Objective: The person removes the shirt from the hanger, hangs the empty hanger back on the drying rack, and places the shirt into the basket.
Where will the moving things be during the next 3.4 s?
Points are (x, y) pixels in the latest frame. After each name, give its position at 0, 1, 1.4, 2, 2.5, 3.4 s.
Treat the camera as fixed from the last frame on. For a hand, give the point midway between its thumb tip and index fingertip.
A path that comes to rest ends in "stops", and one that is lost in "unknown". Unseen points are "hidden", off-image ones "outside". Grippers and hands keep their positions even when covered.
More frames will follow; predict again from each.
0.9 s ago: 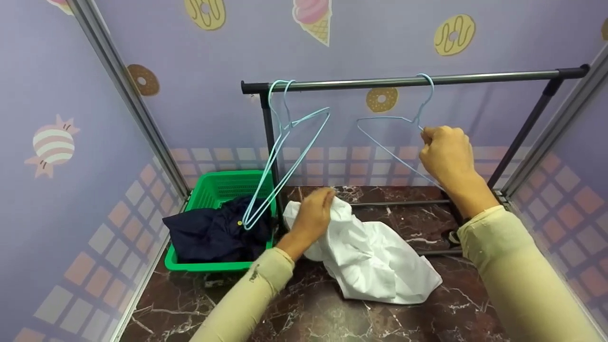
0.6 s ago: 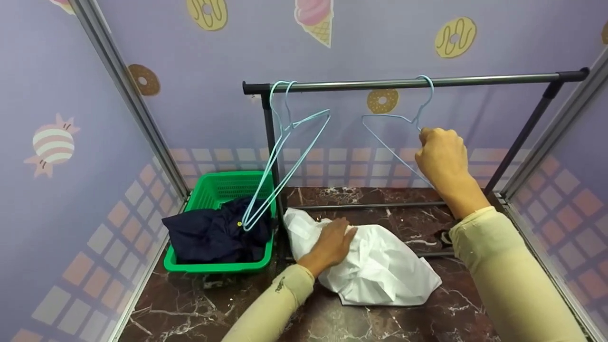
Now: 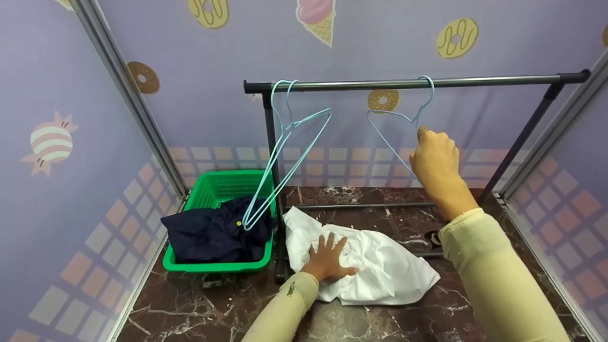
white shirt: (361, 261) (361, 262) (360, 261) (359, 262) (359, 262) (308, 239)
left hand: (348, 249) (342, 247) (339, 244) (338, 244) (339, 245) (267, 218)
right hand: (419, 143) (414, 143) (411, 139) (410, 139) (411, 139) (408, 131)

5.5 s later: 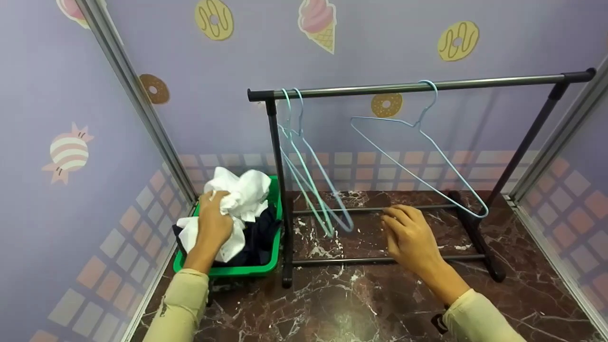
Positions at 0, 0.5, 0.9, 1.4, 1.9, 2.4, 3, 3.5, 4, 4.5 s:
white shirt: (231, 211) (228, 220) (231, 222) (232, 220) (232, 219) (232, 219) (223, 221) (219, 230) stops
light blue wire hanger: (419, 152) (419, 152) (419, 152) (419, 152) (419, 152) (418, 151) (378, 154) (337, 152) stops
mint green wire hanger: (300, 171) (300, 171) (300, 171) (300, 171) (300, 171) (300, 171) (287, 162) (283, 168) (294, 180) (293, 173)
light blue wire hanger: (314, 167) (314, 167) (314, 167) (314, 167) (314, 167) (314, 167) (301, 163) (298, 172) (305, 180) (309, 174)
left hand: (223, 201) (260, 217) (255, 221) (245, 226) (244, 227) (245, 227) (252, 217) (268, 193) (305, 199) (325, 197)
right hand: (379, 215) (382, 220) (387, 224) (388, 221) (389, 222) (457, 171) (383, 188) (344, 187) (345, 189) (351, 188)

